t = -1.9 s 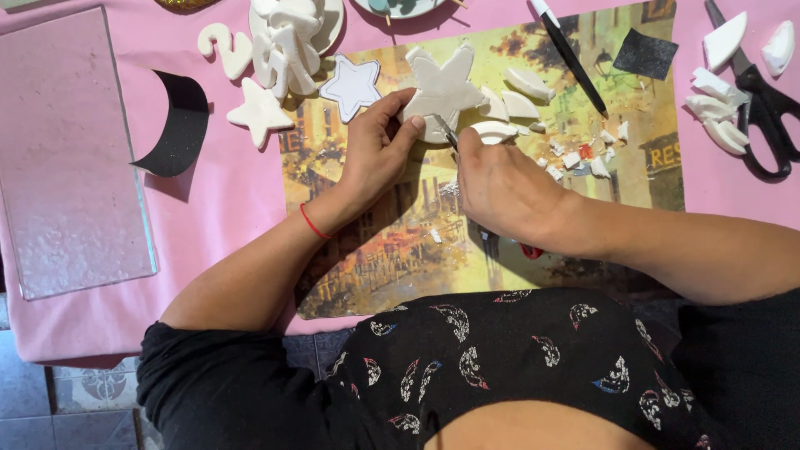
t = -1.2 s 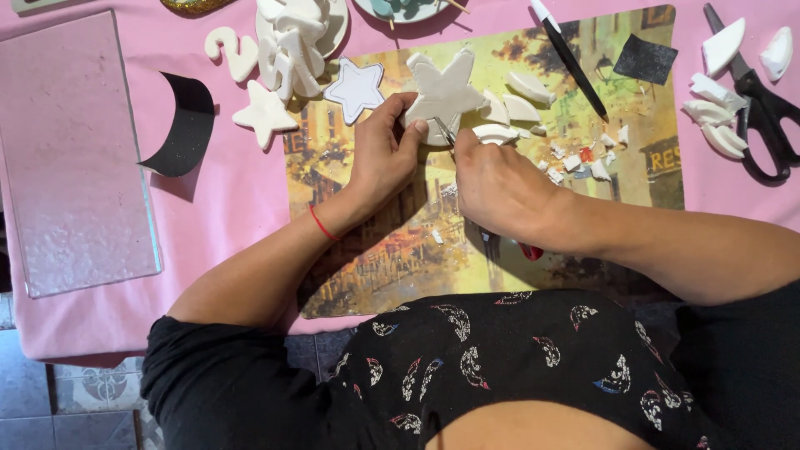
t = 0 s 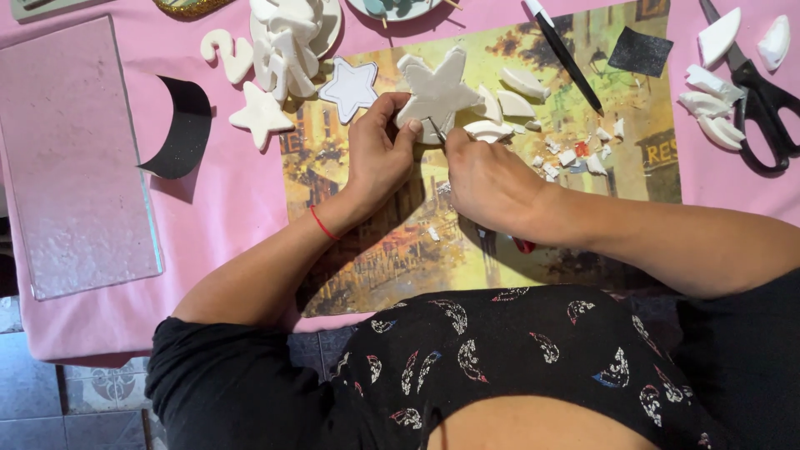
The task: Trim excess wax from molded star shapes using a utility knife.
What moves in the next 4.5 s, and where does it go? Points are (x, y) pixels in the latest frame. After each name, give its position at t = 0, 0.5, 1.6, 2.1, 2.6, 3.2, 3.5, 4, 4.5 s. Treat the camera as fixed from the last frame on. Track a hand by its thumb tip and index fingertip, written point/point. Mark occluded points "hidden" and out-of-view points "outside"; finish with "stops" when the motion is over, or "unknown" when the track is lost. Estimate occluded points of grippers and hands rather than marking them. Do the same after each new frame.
rough-edged white wax star: (436, 93) (437, 94) (424, 91) (402, 94) (412, 107) (419, 135) (420, 142) (434, 157) (427, 144)
red and black utility knife: (478, 183) (481, 185) (485, 185) (537, 110) (548, 144) (506, 143) (524, 115) (517, 145) (512, 132)
left hand: (413, 123)/(417, 103) (413, 123)/(414, 105) (413, 122)/(408, 103) (408, 136)/(396, 131) (419, 141)/(410, 129) (439, 153)/(421, 137) (451, 162)/(426, 145) (442, 154)/(434, 135) (442, 155)/(425, 109)
right hand: (463, 164)/(464, 163) (460, 165)/(465, 166) (467, 166)/(471, 166) (479, 101)/(505, 83) (503, 146)/(505, 122) (460, 172)/(465, 125) (504, 64)/(493, 95) (471, 185)/(467, 159) (471, 153)/(471, 135)

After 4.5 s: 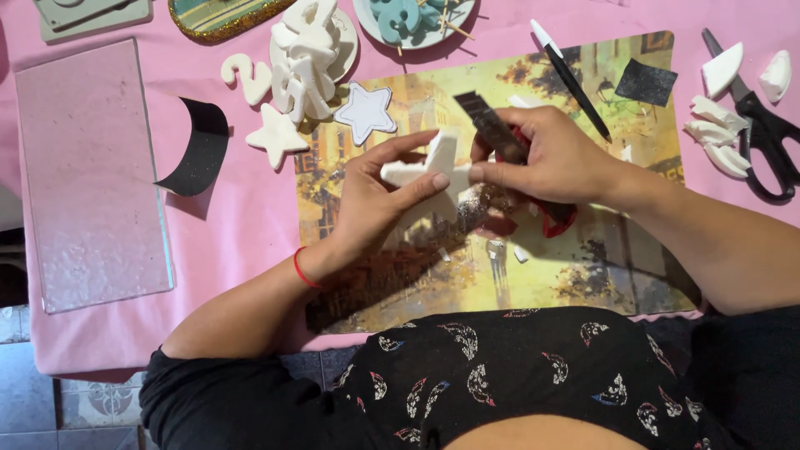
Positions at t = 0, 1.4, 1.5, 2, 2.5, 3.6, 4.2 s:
rough-edged white wax star: (435, 170) (443, 139) (443, 140) (433, 153) (442, 140) (418, 149) (411, 136)
red and black utility knife: (518, 160) (533, 124) (532, 124) (525, 136) (532, 128) (529, 130) (504, 186)
left hand: (449, 181)/(433, 136) (431, 173)/(427, 150) (432, 173)/(426, 149) (436, 177)/(428, 155) (392, 144)/(404, 144) (427, 172)/(416, 150) (423, 148)/(398, 128)
right hand: (477, 179)/(477, 161) (489, 131)/(492, 119) (489, 132)/(492, 119) (483, 150)/(483, 132) (490, 134)/(496, 125) (534, 82)/(503, 100) (490, 178)/(489, 166)

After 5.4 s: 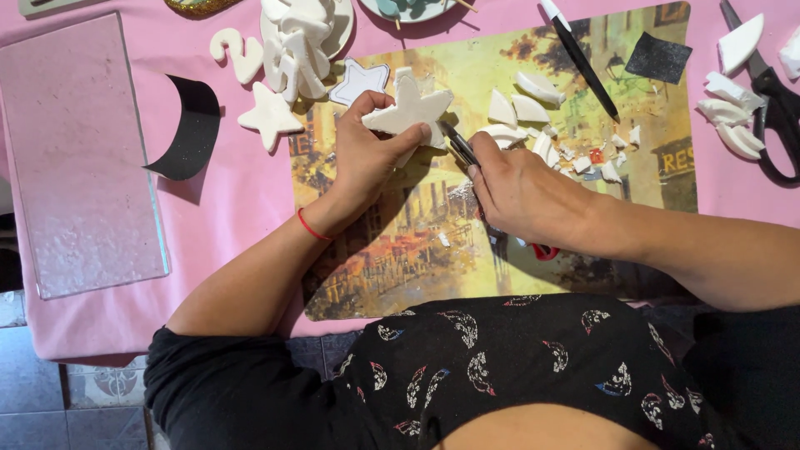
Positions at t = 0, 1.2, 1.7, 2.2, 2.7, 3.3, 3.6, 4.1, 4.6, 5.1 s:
rough-edged white wax star: (410, 110) (411, 110) (392, 101) (411, 140) (418, 154) (427, 163) (429, 165) (428, 165) (428, 168) (429, 180)
red and black utility knife: (496, 189) (493, 187) (505, 175) (507, 176) (505, 193) (508, 208) (505, 209) (503, 208) (503, 201) (502, 210)
left hand: (430, 126)/(400, 105) (429, 126)/(400, 105) (414, 111)/(384, 94) (440, 170)/(426, 134) (446, 186)/(435, 151) (449, 196)/(443, 164) (451, 202)/(442, 167) (449, 203)/(443, 167) (452, 204)/(443, 171) (458, 218)/(449, 175)
right hand: (476, 171)/(480, 172) (475, 167)/(475, 168) (491, 165)/(490, 164) (521, 192)/(481, 163) (519, 210)/(488, 197) (524, 229)/(493, 206) (521, 234)/(493, 207) (521, 234)/(489, 204) (519, 222)/(487, 196) (517, 233)/(484, 202)

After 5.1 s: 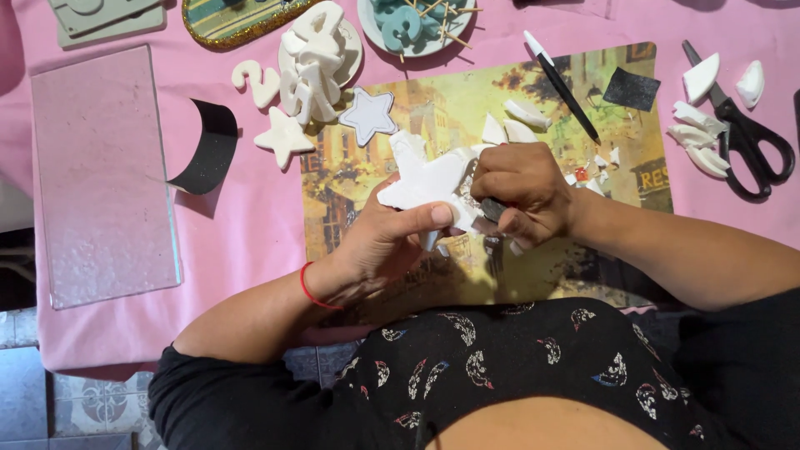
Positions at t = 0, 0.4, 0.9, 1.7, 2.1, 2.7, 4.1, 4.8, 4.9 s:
rough-edged white wax star: (428, 184) (431, 187) (437, 190) (441, 199) (446, 204) (429, 190) (411, 166) (432, 171) (427, 176)
red and black utility knife: (492, 210) (490, 208) (492, 208) (488, 206) (488, 212) (489, 194) (532, 150) (533, 149) (526, 147)
left hand: (454, 216)/(444, 181) (456, 218)/(448, 187) (462, 222)/(452, 185) (467, 229)/(457, 191) (475, 236)/(462, 198) (456, 217)/(443, 185) (450, 183)/(421, 158) (452, 191)/(437, 172) (451, 186)/(436, 170)
right hand: (505, 226)/(476, 207) (504, 223)/(476, 204) (501, 230)/(477, 204) (502, 225)/(484, 206) (504, 229)/(486, 209) (504, 211)/(480, 191) (482, 150)/(486, 148) (478, 155)/(478, 155) (478, 158)/(479, 151)

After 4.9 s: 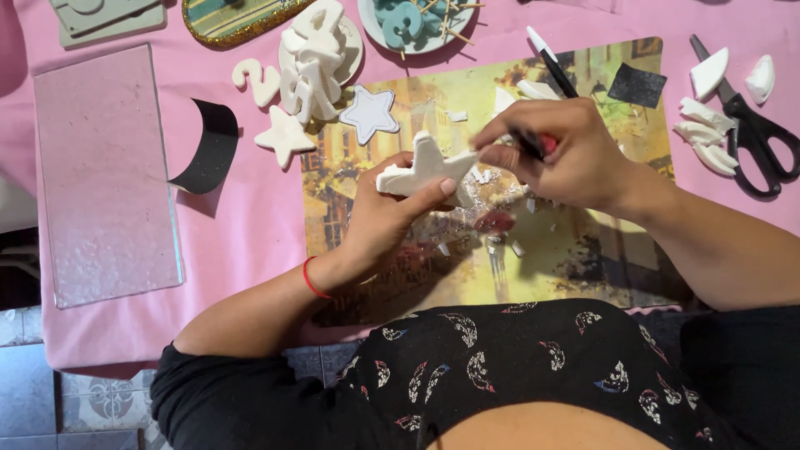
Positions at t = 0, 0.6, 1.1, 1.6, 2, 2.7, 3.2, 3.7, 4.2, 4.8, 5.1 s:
rough-edged white wax star: (429, 172) (425, 150) (418, 164) (428, 181) (431, 180) (433, 178) (430, 179) (425, 188) (431, 176) stops
red and black utility knife: (532, 143) (511, 176) (508, 166) (498, 189) (497, 196) (491, 204) (494, 201) (502, 188) (504, 189) (499, 194) (494, 195)
left hand: (453, 184)/(439, 167) (444, 169)/(396, 122) (436, 160)/(409, 141) (456, 194)/(445, 163) (440, 201)/(448, 171) (449, 199)/(449, 173) (461, 202)/(447, 170) (434, 220)/(441, 206) (452, 207)/(450, 174) stops
right hand: (482, 154)/(483, 147) (497, 150)/(489, 135) (494, 161)/(485, 131) (487, 178)/(467, 151) (491, 186)/(471, 166) (492, 191)/(473, 171) (500, 192)/(481, 173) (498, 180)/(476, 158) (499, 176)/(480, 158) (500, 183)/(479, 166) (499, 185)/(477, 166)

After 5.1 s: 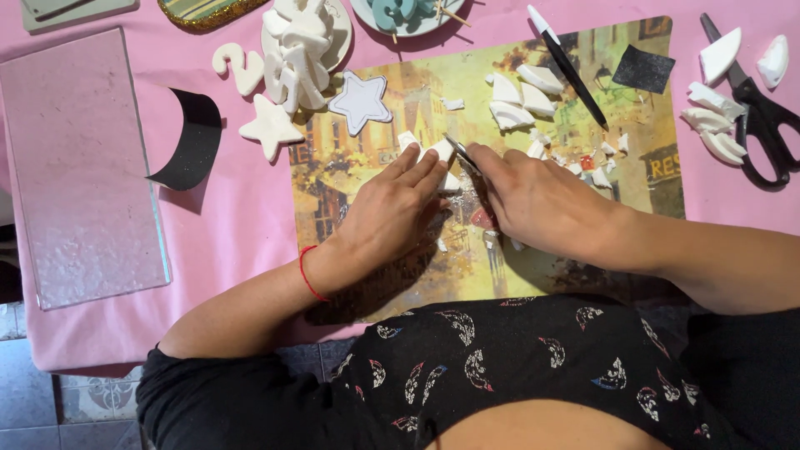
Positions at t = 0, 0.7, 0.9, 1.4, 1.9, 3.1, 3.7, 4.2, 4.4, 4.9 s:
red and black utility knife: (490, 188) (487, 193) (496, 191) (499, 186) (497, 186) (513, 165) (502, 181) (487, 184) (498, 183) (501, 128)
left hand: (447, 201)/(443, 163) (442, 201)/(445, 165) (433, 205)/(442, 170) (433, 183)/(448, 166) (433, 184)/(448, 165) (401, 191)/(429, 181) (431, 197)/(450, 172) (431, 196)/(450, 171) (434, 191)/(443, 171) (408, 187)/(399, 164)
right hand: (495, 177)/(472, 156) (496, 193)/(483, 173) (499, 191)/(488, 173) (496, 181)/(480, 160) (495, 180)/(480, 167) (517, 171)/(510, 144) (497, 173)/(489, 166) (489, 176)/(475, 164) (499, 181)/(490, 166) (477, 154)/(494, 134)

